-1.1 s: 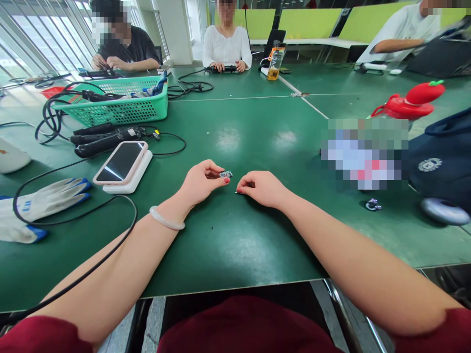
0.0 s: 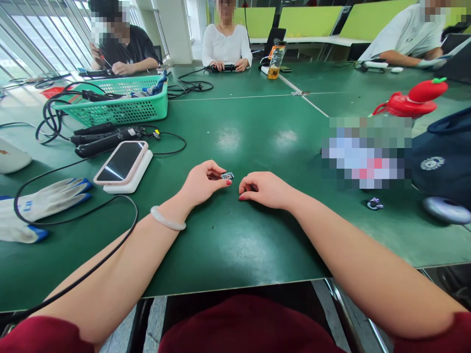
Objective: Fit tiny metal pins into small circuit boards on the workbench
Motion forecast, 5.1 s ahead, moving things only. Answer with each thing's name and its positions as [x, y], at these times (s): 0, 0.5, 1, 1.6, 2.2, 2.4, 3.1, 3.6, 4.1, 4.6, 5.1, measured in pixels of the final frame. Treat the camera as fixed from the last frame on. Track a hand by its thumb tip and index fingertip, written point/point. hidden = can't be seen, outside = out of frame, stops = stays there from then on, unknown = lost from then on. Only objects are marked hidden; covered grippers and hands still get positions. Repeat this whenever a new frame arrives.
small circuit board: [227, 176] [228, 178] [233, 183] [232, 180] [231, 179] [222, 174] hidden hidden [181, 158] hidden hidden
tiny metal pin: [240, 190] [242, 191] [239, 180] hidden hidden hidden hidden hidden hidden hidden hidden
left hand: [234, 183]/[224, 175] [234, 185]/[224, 177] [238, 193]/[226, 183] [238, 189]/[226, 180] [235, 181]/[239, 175] [224, 175]/[229, 168] [163, 167]/[166, 164] [188, 163]/[191, 159] [187, 160]/[189, 153] [185, 161]/[191, 161] [222, 171]/[225, 173]
right hand: [241, 197]/[243, 197] [247, 188]/[248, 192] [243, 175]/[242, 180] [240, 179]/[238, 176] [229, 188]/[236, 187] [229, 188]/[235, 188] [247, 169]/[247, 177] [242, 177]/[242, 182] [242, 177]/[241, 181] [242, 180]/[241, 185] [236, 197]/[233, 188]

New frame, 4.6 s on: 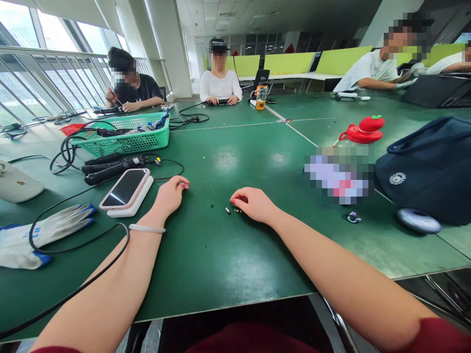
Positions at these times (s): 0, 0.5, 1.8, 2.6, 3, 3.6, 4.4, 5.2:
small circuit board: hidden hidden [223, 199] [223, 200] [223, 201] [222, 202] [208, 194] [213, 195]
left hand: [184, 186]/[189, 185] [215, 194]/[218, 195] [224, 205]/[231, 194] [225, 207]/[229, 190] [225, 209]/[229, 190] [226, 209]/[230, 191] [216, 197]/[216, 193] [218, 199]/[220, 191]
right hand: [234, 201]/[233, 205] [229, 217]/[227, 209] [229, 203]/[228, 203] [228, 202]/[228, 204] [228, 203]/[227, 203] [227, 204]/[227, 204] [224, 208]/[222, 206] [230, 201]/[228, 205]

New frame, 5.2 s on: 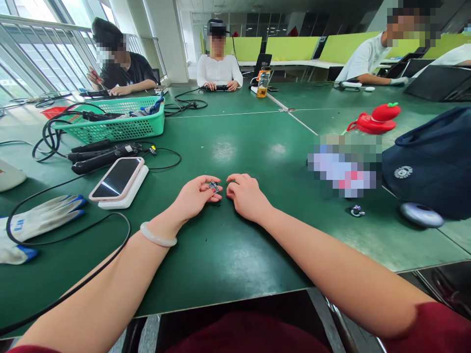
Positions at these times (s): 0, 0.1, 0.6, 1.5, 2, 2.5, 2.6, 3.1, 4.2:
left hand: [218, 190]/[219, 182] [220, 190]/[220, 183] [227, 199]/[221, 190] [218, 194]/[209, 188] [226, 196]/[213, 190] [227, 192]/[216, 189] [226, 192]/[216, 189] [225, 197]/[217, 188] [225, 199]/[218, 190]
right hand: [230, 192]/[228, 197] [231, 189]/[227, 193] [225, 191]/[223, 194] [221, 202]/[221, 205] [226, 189]/[227, 192] [229, 186]/[223, 186] [235, 186]/[227, 182] [238, 205]/[238, 205] [240, 202]/[238, 203]

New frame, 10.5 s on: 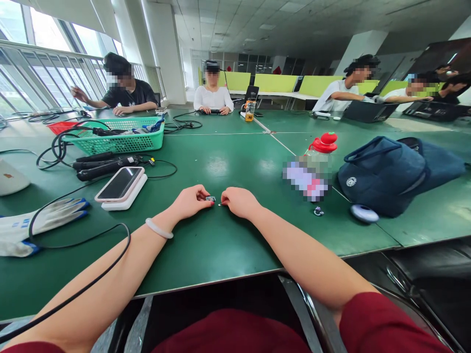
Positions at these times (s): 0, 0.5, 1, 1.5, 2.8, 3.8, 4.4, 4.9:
left hand: [214, 203]/[208, 199] [217, 206]/[208, 200] [218, 205]/[208, 199] [216, 199]/[209, 194] [167, 189]/[167, 186] [211, 190]/[216, 189] [212, 191]/[217, 193] [209, 193]/[214, 191]
right hand: [224, 202]/[224, 205] [217, 196]/[215, 200] [217, 195]/[214, 198] [214, 197]/[216, 197] [223, 189]/[224, 198] [215, 204]/[215, 201] [222, 194]/[221, 196] [223, 201]/[221, 202]

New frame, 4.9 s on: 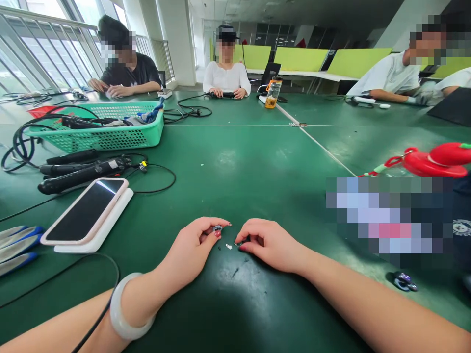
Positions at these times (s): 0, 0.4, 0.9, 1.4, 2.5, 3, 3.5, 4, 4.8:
small circuit board: [218, 228] [220, 233] [218, 232] [221, 231] [231, 243] [224, 235] [224, 228] [223, 229] [225, 237]
tiny metal pin: [238, 245] [239, 244] [248, 235] [242, 234] [237, 241] hidden hidden hidden hidden
left hand: [219, 232]/[227, 226] [220, 235]/[229, 228] [219, 235]/[228, 229] [223, 236]/[230, 224] [233, 251]/[241, 232] [226, 242]/[233, 229] [228, 233]/[229, 222] [226, 234]/[230, 222] [231, 245]/[228, 233]
right hand: [241, 247]/[238, 248] [243, 244]/[240, 248] [246, 230]/[244, 233] [245, 233]/[241, 221] [240, 241]/[232, 219] [241, 234]/[234, 215] [232, 227]/[232, 225] [237, 223]/[237, 229] [231, 239]/[229, 241]

